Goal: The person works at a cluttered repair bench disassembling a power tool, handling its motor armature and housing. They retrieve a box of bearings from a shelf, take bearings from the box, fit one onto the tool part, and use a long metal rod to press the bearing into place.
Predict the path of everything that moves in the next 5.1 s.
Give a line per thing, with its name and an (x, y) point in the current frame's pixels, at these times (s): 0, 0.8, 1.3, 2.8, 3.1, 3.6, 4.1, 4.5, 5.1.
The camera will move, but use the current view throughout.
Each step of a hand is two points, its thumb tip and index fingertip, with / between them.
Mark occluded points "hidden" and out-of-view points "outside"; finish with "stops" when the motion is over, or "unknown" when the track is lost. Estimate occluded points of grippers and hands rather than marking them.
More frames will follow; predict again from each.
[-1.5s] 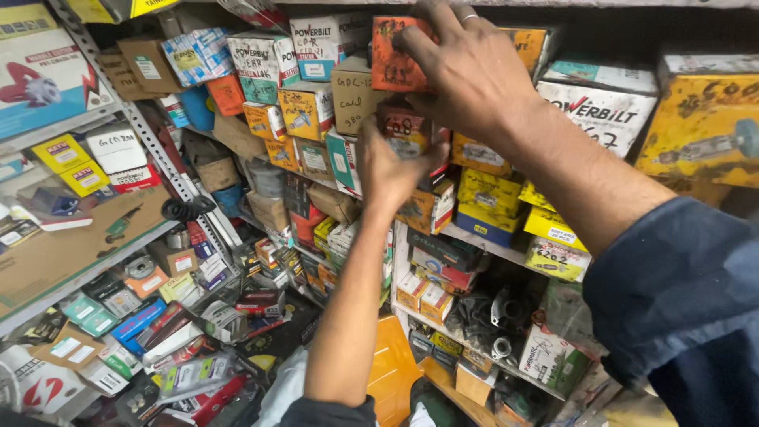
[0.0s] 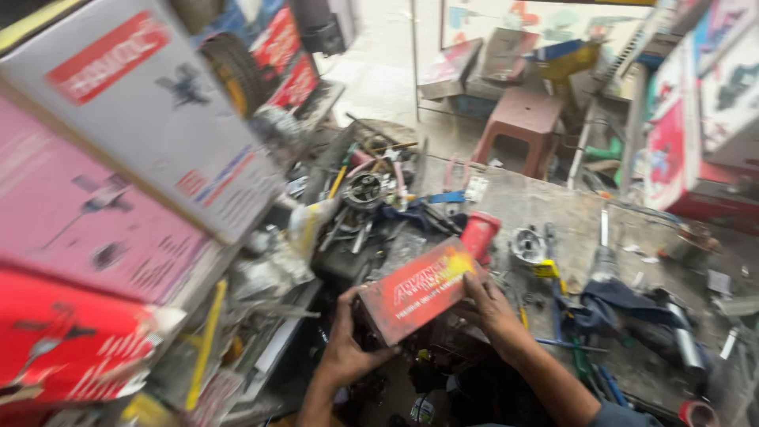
red Advance armature cardboard box: (420, 291) (411, 288) (402, 267) (398, 270) (401, 268) (402, 266) (407, 268) (411, 271) (413, 272)
left hand: (397, 352)/(364, 287) (390, 340)/(360, 269) (357, 275)/(351, 259) (348, 276)/(346, 270) (352, 277)/(352, 273) (353, 275)/(353, 276) (357, 275)/(361, 278) (362, 276)/(368, 272) (365, 276)/(370, 274)
right hand: (470, 279)/(463, 268) (474, 265)/(472, 253) (451, 274)/(461, 249) (416, 313)/(420, 296) (441, 277)/(444, 265) (419, 311)/(412, 296) (423, 293)/(411, 284) (438, 305)/(407, 284) (438, 295)/(427, 291)

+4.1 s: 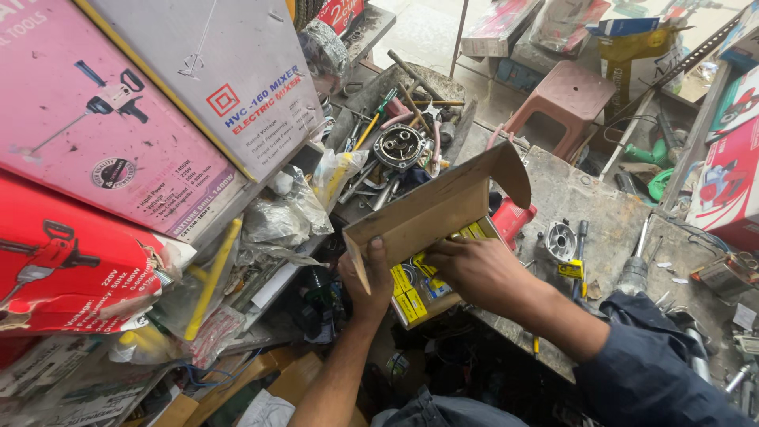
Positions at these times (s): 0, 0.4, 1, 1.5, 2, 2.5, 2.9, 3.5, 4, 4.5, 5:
small steel ball bearing: hidden hidden hidden hidden hidden hidden (477, 281) (479, 264) hidden hidden hidden
left hand: (379, 240)/(380, 243) (388, 245)/(392, 239) (390, 244)/(393, 242) (390, 245)/(391, 244) (391, 244)/(397, 241) (394, 238)/(400, 237) (386, 234)/(394, 230) (384, 241)/(388, 243) (382, 241)/(384, 241) (380, 245)/(380, 244) (380, 248)/(383, 247)
right hand: (446, 273)/(434, 261) (457, 287)/(427, 258) (462, 278)/(449, 271) (460, 269)/(450, 257) (462, 273)/(464, 270) (457, 275)/(455, 258) (490, 281)/(475, 272) (470, 277)/(468, 265) (479, 274)/(474, 261) (471, 273)/(468, 263) (463, 276)/(458, 264)

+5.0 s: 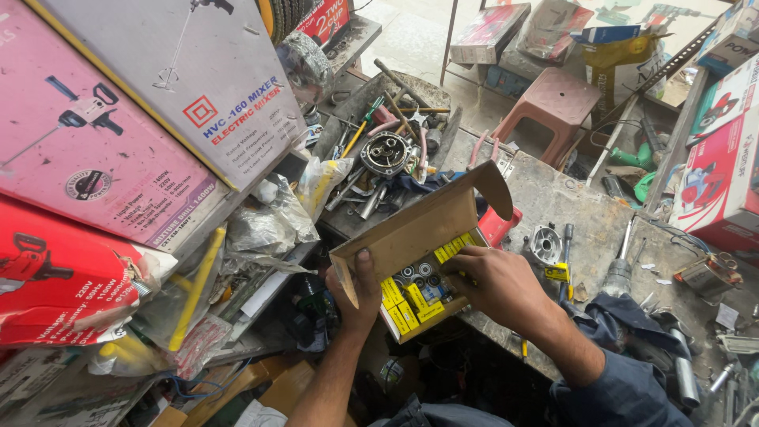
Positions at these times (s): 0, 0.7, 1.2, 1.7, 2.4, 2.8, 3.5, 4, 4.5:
small steel ball bearing: hidden (430, 270) (456, 299) (460, 299) (454, 304) (450, 323) (447, 346) (446, 360) (443, 366)
left hand: (366, 255)/(370, 253) (371, 248)/(374, 249) (364, 247)/(364, 243) (365, 248)/(366, 248) (361, 248)/(363, 246) (357, 248)/(353, 239) stops
right hand: (448, 281)/(443, 269) (445, 284)/(440, 273) (471, 305)/(460, 300) (470, 303)/(457, 298) (453, 318)/(457, 285) (435, 340)/(454, 309) (435, 366)/(447, 330) (437, 387)/(443, 342) (436, 390)/(437, 350)

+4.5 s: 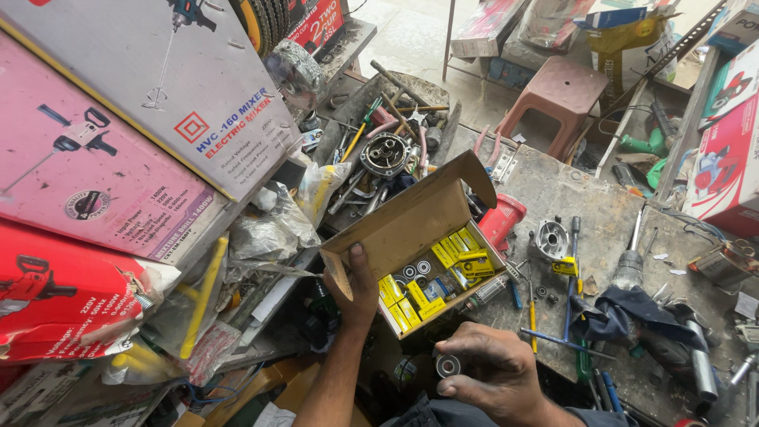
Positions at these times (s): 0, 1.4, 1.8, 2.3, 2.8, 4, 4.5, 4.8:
small steel ball bearing: (447, 365) (456, 335) (457, 344) (458, 357) (460, 366) (480, 351) (478, 348) (477, 344)
left hand: (360, 250)/(359, 241) (355, 233)/(350, 225) (356, 233)/(348, 223) (354, 234)/(348, 223) (354, 236)/(345, 222) stops
right hand: (442, 390)/(441, 350) (477, 326)/(455, 331) (465, 350)/(464, 342) (442, 374)/(461, 345) (450, 389)/(462, 353) (482, 357)/(480, 340) (481, 349)/(473, 341) (480, 347)/(469, 335)

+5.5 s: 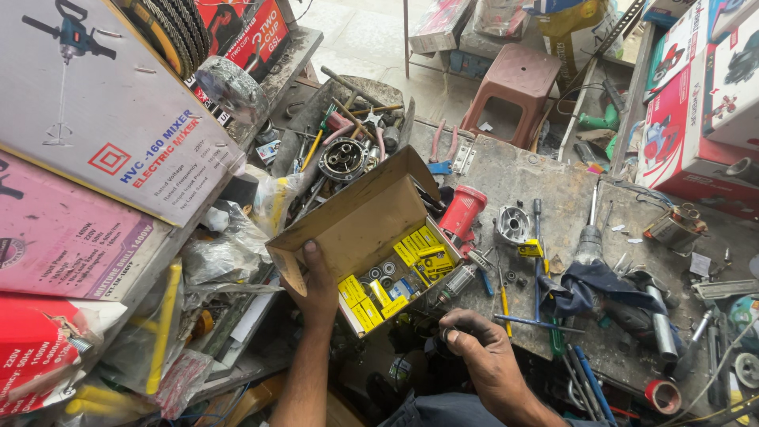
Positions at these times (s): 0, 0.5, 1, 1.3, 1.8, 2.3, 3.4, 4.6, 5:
red Advance armature cardboard box: (364, 244) (367, 246) (374, 249) (375, 250) (377, 247) (377, 248) (417, 267) (409, 263) (387, 250)
small steel ball bearing: (449, 334) (453, 332) (456, 321) (460, 317) hidden hidden hidden hidden hidden
left hand: (314, 247)/(299, 234) (315, 247)/(306, 236) (319, 250)/(315, 241) (319, 250)/(317, 243) (321, 250)/(320, 243) (324, 250)/(331, 251) (372, 282)/(356, 289) (351, 255)/(347, 267) (330, 249)/(336, 245)
right hand: (451, 337)/(443, 327) (457, 333)/(448, 321) (462, 326)/(460, 310) (461, 317)/(458, 304) (396, 280)/(394, 272) (396, 263)/(398, 271) (433, 293)/(427, 287) (429, 288)/(438, 281) (421, 266)/(417, 267)

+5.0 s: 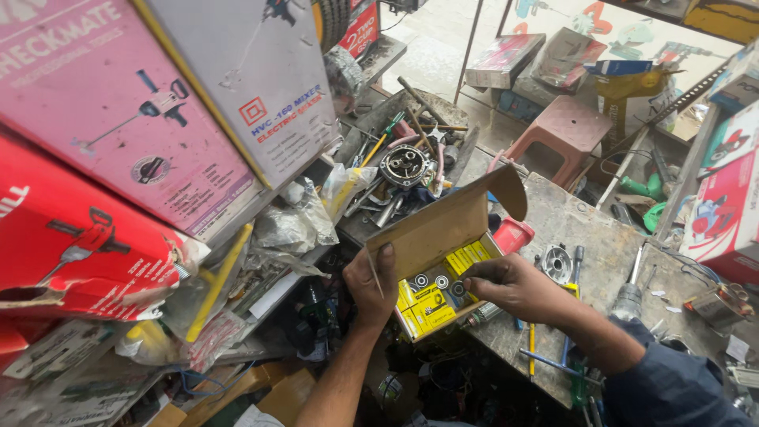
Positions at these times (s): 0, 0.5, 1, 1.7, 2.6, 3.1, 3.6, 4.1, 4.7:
red Advance armature cardboard box: (441, 261) (436, 251) (437, 253) (442, 266) (433, 281) (429, 280) (427, 283) (422, 284) (427, 269)
left hand: (388, 246)/(390, 245) (385, 242)/(388, 243) (390, 226)/(391, 214) (376, 283)/(378, 249) (382, 322)/(368, 285) (384, 324)/(370, 288) (378, 325)/(368, 291) (365, 322)/(362, 291) (377, 302)/(370, 280)
right hand: (467, 285)/(459, 286) (460, 271)/(448, 272) (561, 261)/(535, 253) (532, 254)/(502, 275) (508, 322)/(492, 279) (503, 319)/(488, 278) (496, 325)/(485, 282) (488, 334)/(483, 290) (471, 300)/(495, 237)

